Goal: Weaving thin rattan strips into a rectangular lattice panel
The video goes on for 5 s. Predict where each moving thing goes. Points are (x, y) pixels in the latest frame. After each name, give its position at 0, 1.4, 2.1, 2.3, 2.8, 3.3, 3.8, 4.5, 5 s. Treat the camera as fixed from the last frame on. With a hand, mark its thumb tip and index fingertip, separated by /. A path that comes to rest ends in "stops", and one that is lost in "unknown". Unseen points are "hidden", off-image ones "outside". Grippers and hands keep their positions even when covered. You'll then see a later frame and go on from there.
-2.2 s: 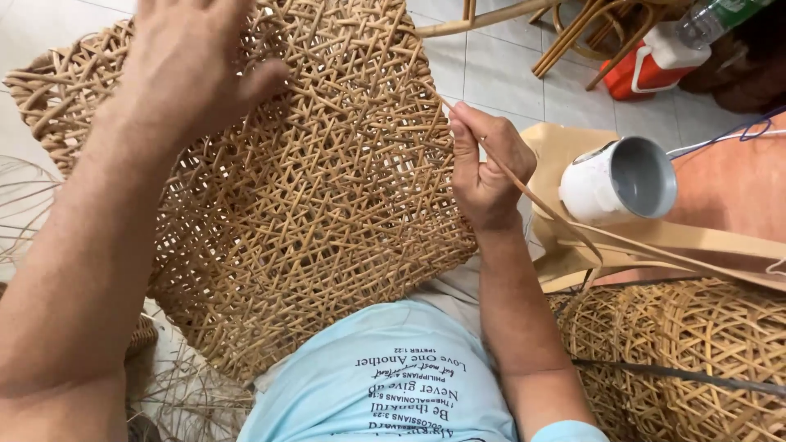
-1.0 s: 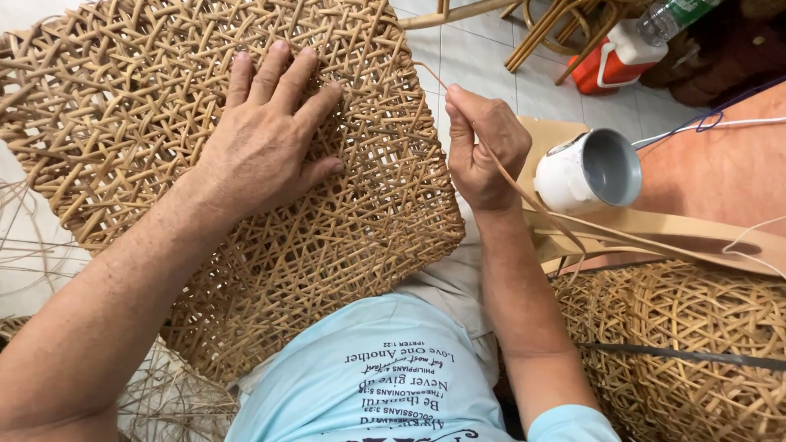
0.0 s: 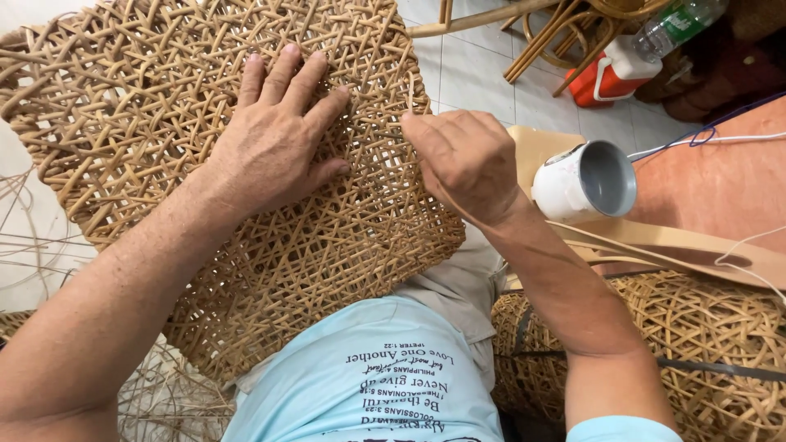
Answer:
long thin rattan strip: (473, 221) (469, 236) (515, 187) (524, 160) (515, 193) (488, 217) (536, 160) (529, 169) (492, 200)
left hand: (349, 169)/(346, 88) (347, 166)/(347, 87) (345, 165)/(345, 87) (347, 166)/(346, 88) (347, 166)/(345, 87) (357, 166)/(358, 93) (395, 147)/(401, 84) (387, 169)/(400, 109) (383, 183)/(394, 117)
right hand: (416, 125)/(404, 116) (416, 142)/(405, 135) (414, 123)/(411, 115) (425, 112)/(423, 101) (439, 119)/(437, 106) (437, 128)/(419, 118) (470, 115)/(468, 107) (453, 116)/(453, 106) (427, 117)/(423, 104)

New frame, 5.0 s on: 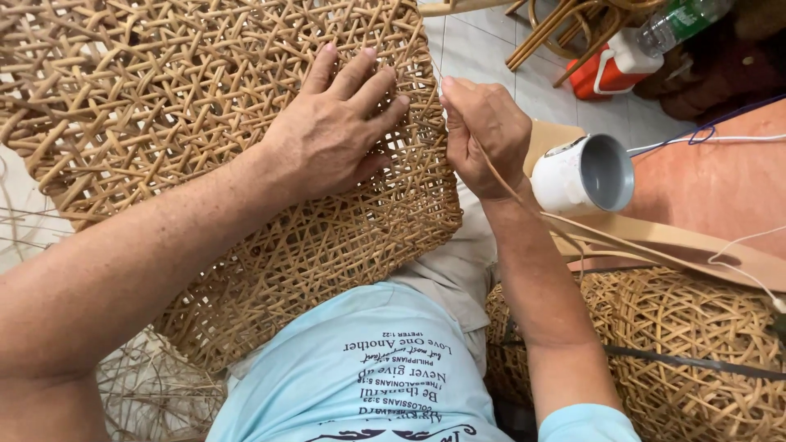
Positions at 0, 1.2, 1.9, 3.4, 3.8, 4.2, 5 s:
woven rattan lattice panel: (233, 141) (237, 141) (242, 144) (245, 141) (241, 145) (241, 144) (254, 143)
long thin rattan strip: (510, 190) (526, 179) (524, 189) (583, 48) (545, 142) (564, 81) (577, 89)
left hand: (392, 166)/(409, 97) (390, 170)/(408, 99) (381, 189)/(408, 110) (382, 189)/(409, 111) (383, 192)/(410, 111) (383, 192)/(409, 111) (397, 114)/(392, 57)
right hand: (447, 98)/(443, 83) (462, 100)/(462, 90) (460, 106)/(460, 101) (449, 63)/(452, 64) (434, 92)/(435, 92) (460, 66)/(460, 65) (464, 58)/(459, 65)

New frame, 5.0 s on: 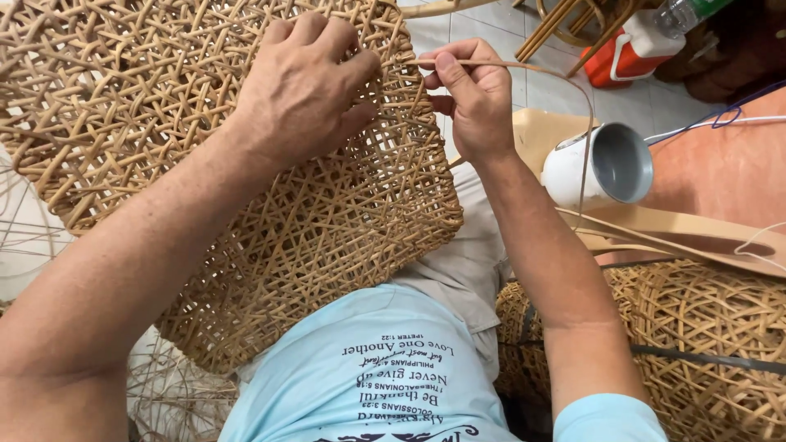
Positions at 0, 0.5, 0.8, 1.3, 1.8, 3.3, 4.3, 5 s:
woven rattan lattice panel: (239, 153) (253, 153) (251, 154) (257, 156) (256, 154) (267, 160) (273, 154) (272, 155)
long thin rattan strip: (559, 76) (556, 90) (551, 94) (558, 94) (563, 92) (553, 87) (554, 88) (537, 112)
left hand: (379, 116)/(370, 59) (379, 104)/(374, 61) (378, 95)/(374, 72) (372, 98)/(367, 56) (369, 101)/(366, 49) (360, 53)/(362, 54) (386, 52)/(352, 42) (358, 51)/(347, 30)
right hand: (440, 55)/(438, 62) (432, 60)/(430, 64) (432, 60)/(426, 63) (430, 62)/(425, 64) (431, 60)/(423, 61) (432, 60)/(425, 62) (432, 59)/(423, 61) (407, 65)/(402, 57)

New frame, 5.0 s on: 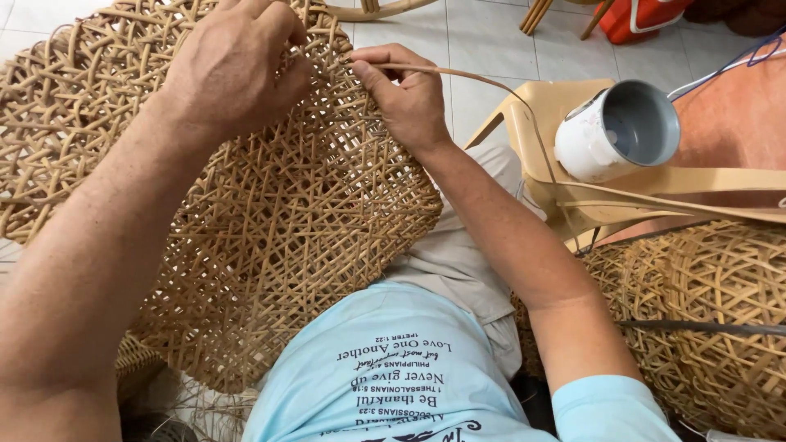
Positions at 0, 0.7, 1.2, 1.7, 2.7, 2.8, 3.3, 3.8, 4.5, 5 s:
woven rattan lattice panel: (239, 178) (239, 171) (213, 190) (220, 180) (200, 174) (203, 171) (194, 169) (201, 173) (194, 171) (191, 166)
long thin rattan strip: (504, 87) (429, 53) (450, 52) (468, 67) (513, 130) (520, 129) (511, 144) (518, 143) (518, 130) (250, 68)
right hand: (356, 64)/(350, 57) (361, 71)/(368, 54) (363, 72)/(366, 69) (357, 74)/(360, 69) (411, 115)/(416, 108) (409, 115)/(412, 106) (409, 102)/(411, 105) (413, 105)/(418, 105) (411, 104)/(411, 108) (426, 134)/(430, 100)

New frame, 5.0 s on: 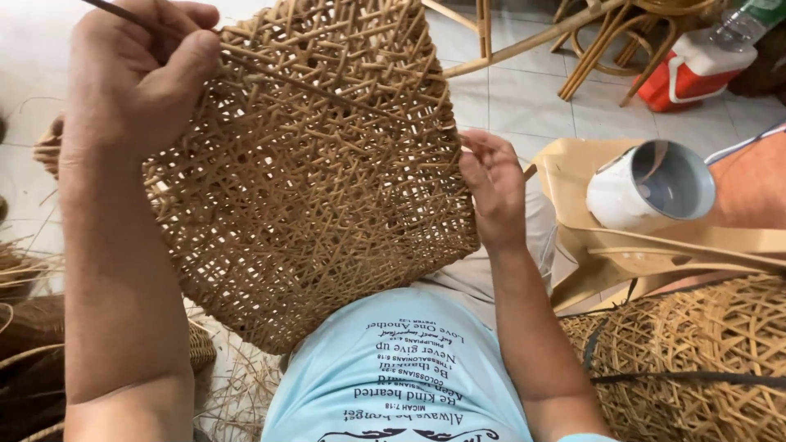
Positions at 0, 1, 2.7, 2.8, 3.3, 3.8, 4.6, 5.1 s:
woven rattan lattice panel: (289, 166) hidden (262, 168) (262, 168) (262, 168) (262, 168) (262, 168) (274, 177)
long thin rattan strip: (344, 101) (327, 53) (350, 72) (344, 82) (341, 78) (361, 44) (457, 90) (449, 115)
right hand: (463, 157)/(469, 135) (350, 48)/(344, 44) (309, 23)/(270, 5) (308, 34)/(269, 22) (354, 60)/(332, 32) (428, 89)/(418, 97) (386, 85)/(381, 80) (390, 125)/(376, 121)

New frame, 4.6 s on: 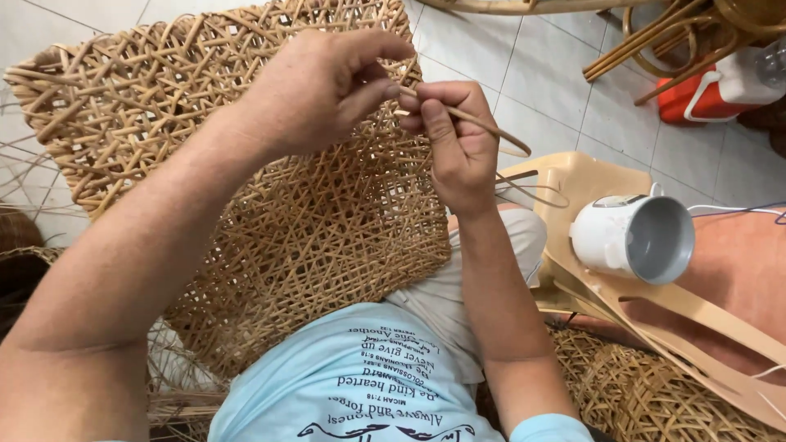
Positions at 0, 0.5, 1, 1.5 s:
long thin rattan strip: (504, 135) (492, 165) (503, 188) (513, 137)
left hand: (391, 86)/(405, 60) (320, 109)/(308, 24) (315, 105)/(299, 16) (317, 107)/(301, 26)
right hand: (428, 106)/(420, 95) (421, 152)/(406, 143) (426, 173)/(419, 159) (462, 117)/(457, 108)

